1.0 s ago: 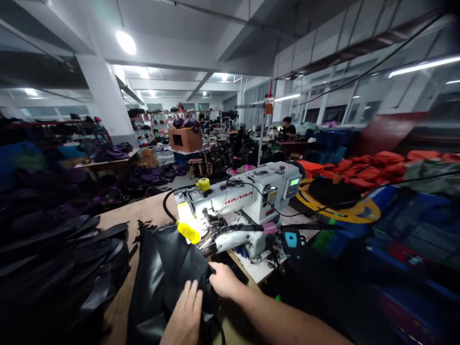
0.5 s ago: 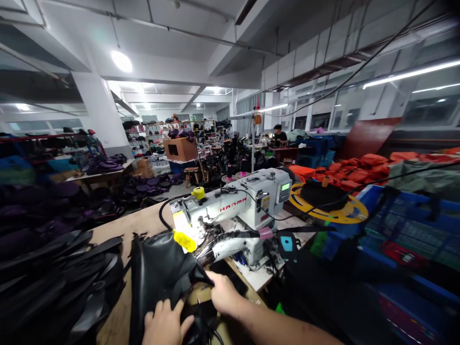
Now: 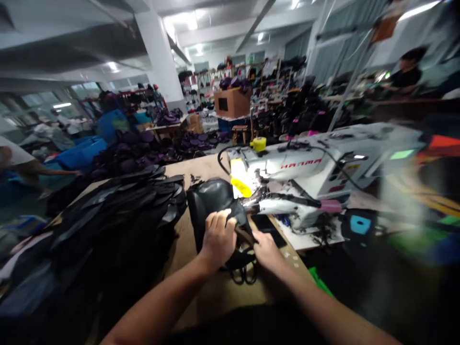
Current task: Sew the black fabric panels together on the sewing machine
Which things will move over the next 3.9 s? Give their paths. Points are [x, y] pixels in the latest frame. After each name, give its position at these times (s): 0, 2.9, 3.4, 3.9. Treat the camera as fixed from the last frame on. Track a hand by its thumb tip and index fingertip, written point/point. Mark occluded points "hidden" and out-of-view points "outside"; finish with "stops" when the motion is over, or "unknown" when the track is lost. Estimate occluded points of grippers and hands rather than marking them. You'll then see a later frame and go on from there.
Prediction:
black leather-look bag piece: [214, 213] [207, 220] [213, 215] [210, 217]
left hand: [233, 229]/[235, 221] [244, 217]/[245, 216] [237, 228]/[231, 222] [226, 210]/[229, 213]

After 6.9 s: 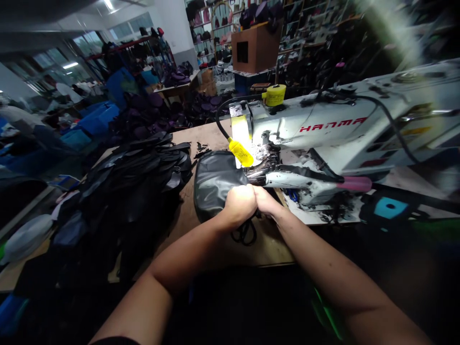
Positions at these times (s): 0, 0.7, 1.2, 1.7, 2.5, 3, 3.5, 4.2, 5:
black leather-look bag piece: [219, 184] [219, 178] [213, 168] [209, 166] [203, 176] [213, 185] [206, 185] [203, 198] [201, 204]
black-handled scissors: [244, 232] [244, 232] [244, 232] [244, 232] [244, 232] [244, 232] [244, 232] [239, 225] [243, 204]
left hand: [248, 194]/[248, 193] [244, 202]/[244, 204] [243, 189]/[242, 185] [246, 188]/[241, 189] [243, 190]/[244, 190] [216, 163]/[216, 160] [194, 164]/[192, 166] [181, 187]/[177, 196] [183, 192]/[178, 201]
right hand: [247, 193]/[244, 197] [246, 206]/[245, 210] [244, 186]/[244, 192] [245, 181]/[245, 189] [244, 181]/[247, 186] [243, 180]/[248, 190] unknown

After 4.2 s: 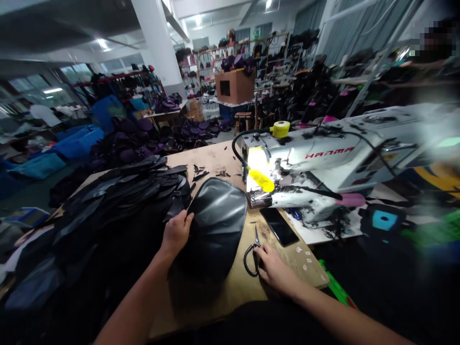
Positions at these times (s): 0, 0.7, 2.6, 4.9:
black-handled scissors: [255, 252] [263, 229] [245, 255] [250, 247]
left hand: [190, 214]/[186, 224] [193, 220]/[187, 231] outside [203, 210]/[198, 216]
right hand: [260, 268]/[252, 253] [255, 224]/[254, 223] [249, 261]/[251, 252] [337, 275]/[329, 271]

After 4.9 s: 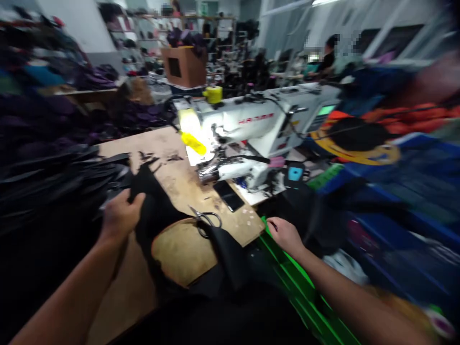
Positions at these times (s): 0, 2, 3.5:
long black fabric strip: [152, 206] [157, 214] [172, 226]
left hand: [143, 195]/[139, 203] [143, 192]/[153, 185] [172, 191]/[172, 195]
right hand: [271, 223]/[267, 223] [159, 204]/[165, 204] [179, 210]/[187, 217]

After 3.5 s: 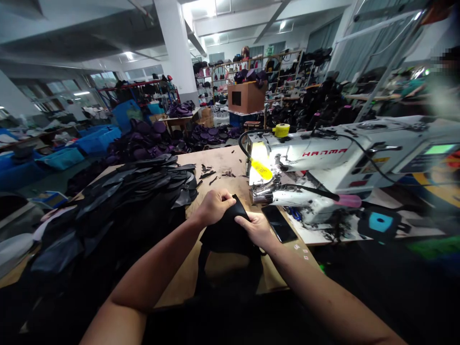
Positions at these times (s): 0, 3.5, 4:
long black fabric strip: [229, 230] [233, 194] [234, 190]
left hand: [235, 201]/[233, 205] [257, 205]/[256, 204] [248, 205]/[249, 205]

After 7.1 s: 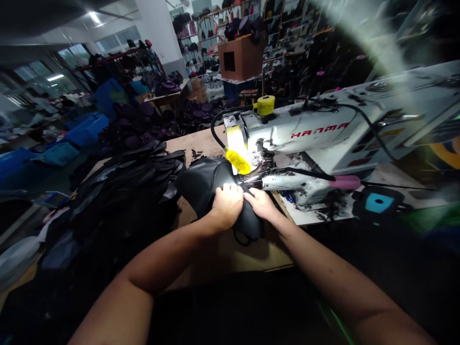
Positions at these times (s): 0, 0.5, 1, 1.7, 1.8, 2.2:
long black fabric strip: [194, 184] [193, 192] [198, 189] [197, 193] [200, 190] [200, 187]
rounded black leather-look panel: [229, 196] [221, 192] [224, 188] [225, 186] [226, 184] [226, 182]
left hand: [237, 195]/[237, 192] [246, 204]/[245, 206] [245, 198]/[244, 199] [246, 197]/[244, 200] [246, 195]/[244, 196] [242, 194]/[241, 192]

